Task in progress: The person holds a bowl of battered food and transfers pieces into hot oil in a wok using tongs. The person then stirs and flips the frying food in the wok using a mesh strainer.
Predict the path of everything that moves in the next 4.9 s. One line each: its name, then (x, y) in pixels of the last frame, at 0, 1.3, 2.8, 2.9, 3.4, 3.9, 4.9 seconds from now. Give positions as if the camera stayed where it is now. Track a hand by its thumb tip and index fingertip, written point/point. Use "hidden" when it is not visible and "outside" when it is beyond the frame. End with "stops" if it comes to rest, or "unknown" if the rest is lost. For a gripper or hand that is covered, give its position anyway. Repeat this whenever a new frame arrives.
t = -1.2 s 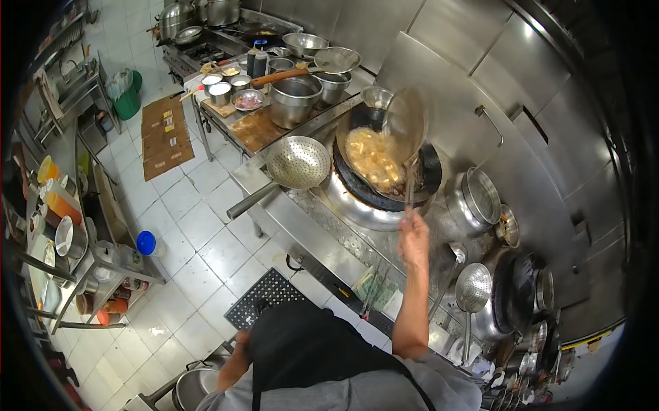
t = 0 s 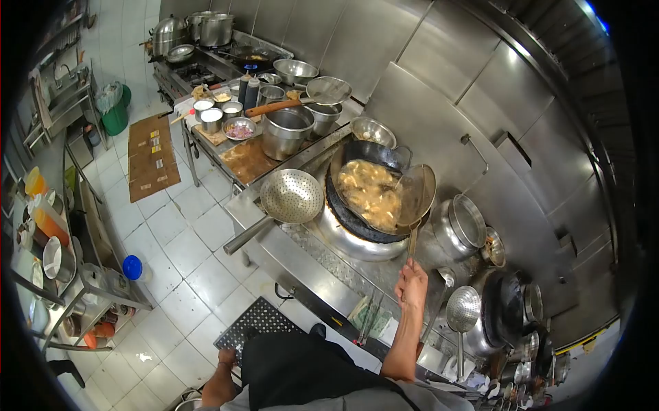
metal mesh strainer: (415, 196) (407, 161) (400, 192) (405, 193) (414, 168) (392, 179) (399, 179)
battered food pieces: (370, 193) (400, 197) (404, 191) (407, 191) (402, 196) (395, 199) (432, 206)
left hand: (236, 353)/(237, 354) (254, 343)/(253, 343) (254, 352)/(254, 351) (254, 354)/(255, 353) (256, 356)/(252, 358) (254, 353)/(252, 355) (258, 361)/(252, 364)
right hand: (407, 266)/(406, 258) (413, 234)/(411, 223) (404, 238)/(401, 233) (406, 244)/(404, 237) (408, 254)/(409, 241) (401, 255)/(399, 244) (412, 280)/(408, 268)

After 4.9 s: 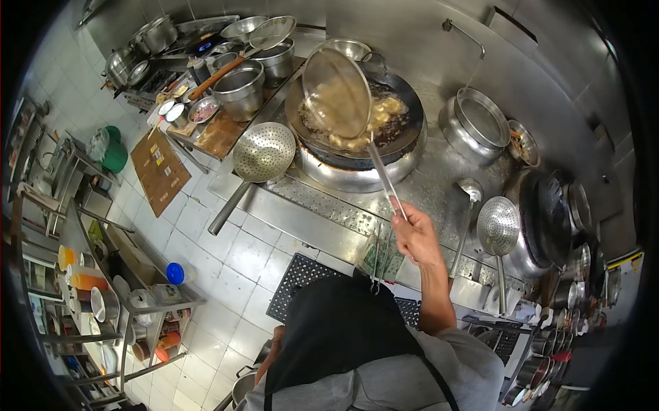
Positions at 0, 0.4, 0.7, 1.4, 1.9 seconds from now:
metal mesh strainer: (337, 94) (420, 83) (406, 96) (398, 98) (363, 81)
battered food pieces: (362, 118) (362, 118) (362, 118) (362, 118) (343, 114)
right hand: (395, 216)/(390, 200) (422, 199)/(424, 184) (413, 195)/(415, 180) (404, 162)/(402, 155) (383, 173)/(383, 160)

